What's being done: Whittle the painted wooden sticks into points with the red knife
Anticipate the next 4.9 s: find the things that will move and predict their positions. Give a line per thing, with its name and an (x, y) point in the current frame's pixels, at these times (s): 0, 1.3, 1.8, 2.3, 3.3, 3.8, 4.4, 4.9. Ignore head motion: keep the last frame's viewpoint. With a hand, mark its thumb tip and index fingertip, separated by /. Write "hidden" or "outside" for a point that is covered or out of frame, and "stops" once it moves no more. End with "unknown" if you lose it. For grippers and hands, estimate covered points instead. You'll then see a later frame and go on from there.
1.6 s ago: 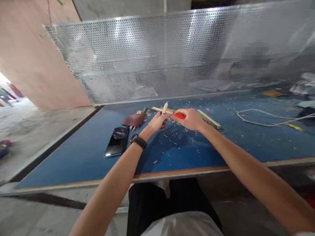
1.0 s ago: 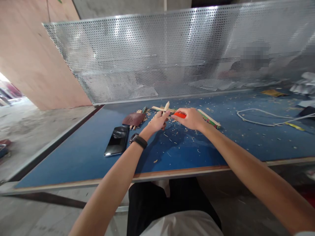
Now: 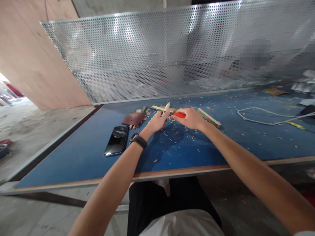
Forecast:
right hand: (171, 117)/(176, 120) (171, 118)/(177, 121) (171, 117)/(177, 121) (171, 115)/(176, 118) (175, 111)/(178, 114) (175, 110)/(178, 114) (172, 117)/(174, 120) (172, 118)/(173, 120)

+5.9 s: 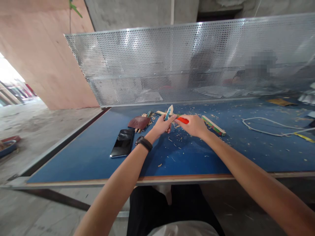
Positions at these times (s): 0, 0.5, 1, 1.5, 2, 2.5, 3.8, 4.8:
right hand: (175, 121)/(177, 122) (174, 123)/(176, 124) (175, 121)/(176, 118) (174, 123)/(175, 124) (174, 121)/(175, 118) (174, 124)/(174, 125) (174, 121)/(176, 124) (177, 122)/(180, 127)

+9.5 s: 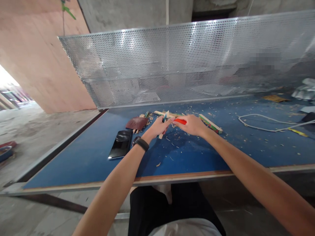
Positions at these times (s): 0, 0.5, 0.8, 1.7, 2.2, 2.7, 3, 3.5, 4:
red utility knife: (180, 121) (182, 118) (180, 121) (181, 120) (180, 118) (183, 115) stops
left hand: (176, 119)/(170, 123) (174, 118)/(167, 123) (171, 122)/(169, 120) (175, 119)/(170, 122) (173, 114)/(169, 120) (166, 108)/(172, 119) (164, 113)/(169, 121) stops
right hand: (174, 123)/(174, 123) (175, 118)/(177, 122) (173, 122)/(174, 125) (174, 123)/(174, 123) (173, 119)/(175, 121) (175, 115)/(178, 117) stops

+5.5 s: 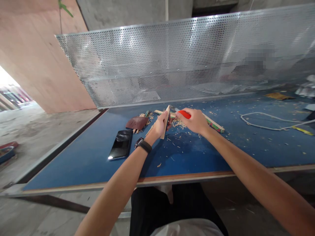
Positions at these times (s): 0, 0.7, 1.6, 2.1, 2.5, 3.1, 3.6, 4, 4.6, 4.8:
red utility knife: (184, 114) (184, 117) (183, 118) (182, 118) (181, 118) (182, 118) (181, 120) stops
left hand: (167, 110)/(170, 119) (170, 112)/(170, 117) (176, 113)/(171, 120) (176, 113)/(169, 120) (176, 113)/(169, 120) (176, 112)/(169, 119) (177, 113)/(170, 121) (176, 112)/(170, 121) (176, 115)/(170, 121) (177, 116)/(170, 122)
right hand: (176, 114)/(180, 118) (175, 118)/(178, 123) (175, 119)/(177, 124) (174, 118)/(175, 120) (173, 119)/(174, 118) (174, 118)/(177, 121) (173, 121)/(174, 120) (173, 120)/(174, 118) (173, 122)/(174, 122) (173, 122)/(174, 123)

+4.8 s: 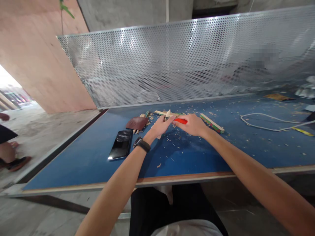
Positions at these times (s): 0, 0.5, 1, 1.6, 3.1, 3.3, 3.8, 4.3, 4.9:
left hand: (177, 116)/(170, 122) (175, 114)/(169, 122) (172, 112)/(167, 120) (175, 114)/(170, 123) (176, 115)/(171, 122) (176, 114)/(169, 122) (173, 113)/(169, 122) stops
right hand: (173, 123)/(174, 123) (172, 121)/(174, 119) (173, 119)/(177, 124) (173, 120)/(175, 121) (173, 122)/(174, 123) (173, 121)/(174, 120) (173, 118)/(175, 120) (172, 120)/(174, 121) (174, 117)/(177, 121)

